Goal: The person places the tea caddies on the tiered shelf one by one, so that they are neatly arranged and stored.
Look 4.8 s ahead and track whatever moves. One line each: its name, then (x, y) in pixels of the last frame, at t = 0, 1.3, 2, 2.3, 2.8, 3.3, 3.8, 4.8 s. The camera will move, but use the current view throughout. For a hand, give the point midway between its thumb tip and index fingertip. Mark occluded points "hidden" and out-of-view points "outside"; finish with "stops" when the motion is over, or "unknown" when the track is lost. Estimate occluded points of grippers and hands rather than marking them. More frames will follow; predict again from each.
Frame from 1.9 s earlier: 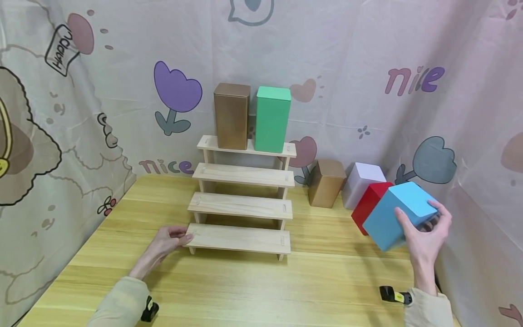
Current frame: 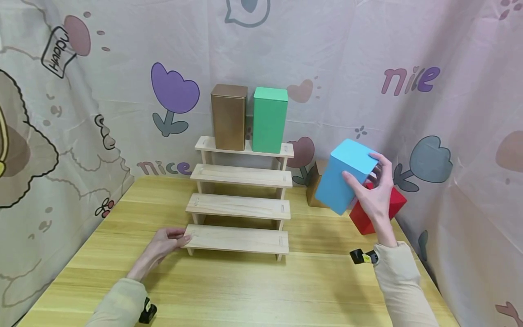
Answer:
light blue tea caddy: (346, 177) (301, 160) (278, 157) (269, 156) (256, 155) (243, 153) (235, 153) (227, 155)
right hand: (357, 164) (311, 143) (284, 139) (274, 138) (259, 135) (246, 133) (237, 131) (227, 134)

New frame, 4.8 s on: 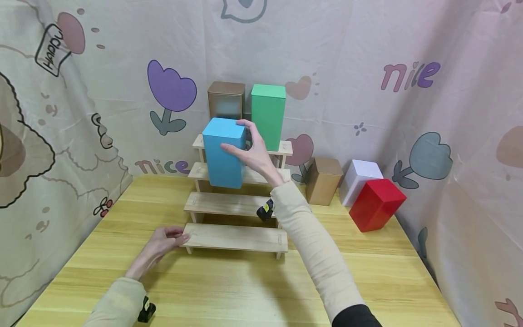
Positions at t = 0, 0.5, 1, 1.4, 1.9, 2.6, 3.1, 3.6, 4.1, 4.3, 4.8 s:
right hand: (224, 132) (223, 131) (221, 132) (224, 133) (225, 132) (225, 131) (225, 131) (225, 131) (226, 131) (229, 132) (243, 137)

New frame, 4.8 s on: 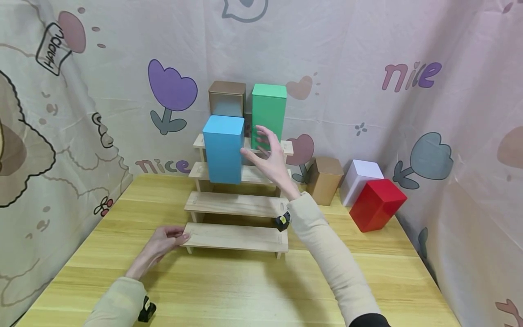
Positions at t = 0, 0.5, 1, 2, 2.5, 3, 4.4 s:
right hand: (244, 137) (277, 147) (307, 160) (318, 174) (316, 176) (317, 177) (320, 178)

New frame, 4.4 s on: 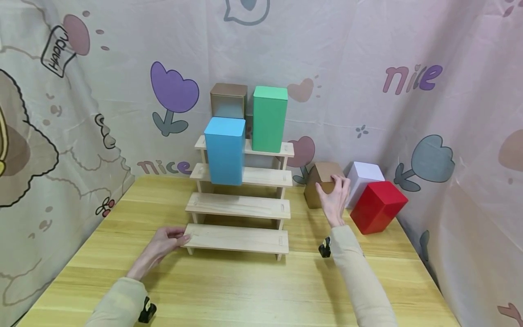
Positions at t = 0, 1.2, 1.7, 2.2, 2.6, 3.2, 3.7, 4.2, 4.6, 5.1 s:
bronze tea caddy: (324, 184) (326, 177) (325, 173) (327, 169) (328, 165) (323, 160) (312, 160) (297, 159) (286, 159) (277, 160)
right hand: (320, 180) (328, 167) (330, 163) (335, 157) (338, 153) (336, 146) (324, 145) (306, 144) (294, 143) (284, 143)

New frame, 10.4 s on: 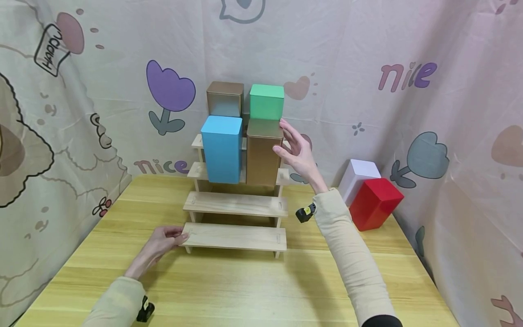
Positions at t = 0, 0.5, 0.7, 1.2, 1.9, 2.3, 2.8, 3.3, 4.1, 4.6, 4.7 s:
right hand: (273, 135) (274, 137) (277, 138) (293, 144) (316, 156) (332, 161) (354, 164) (372, 172) (384, 192) (383, 197) (383, 197)

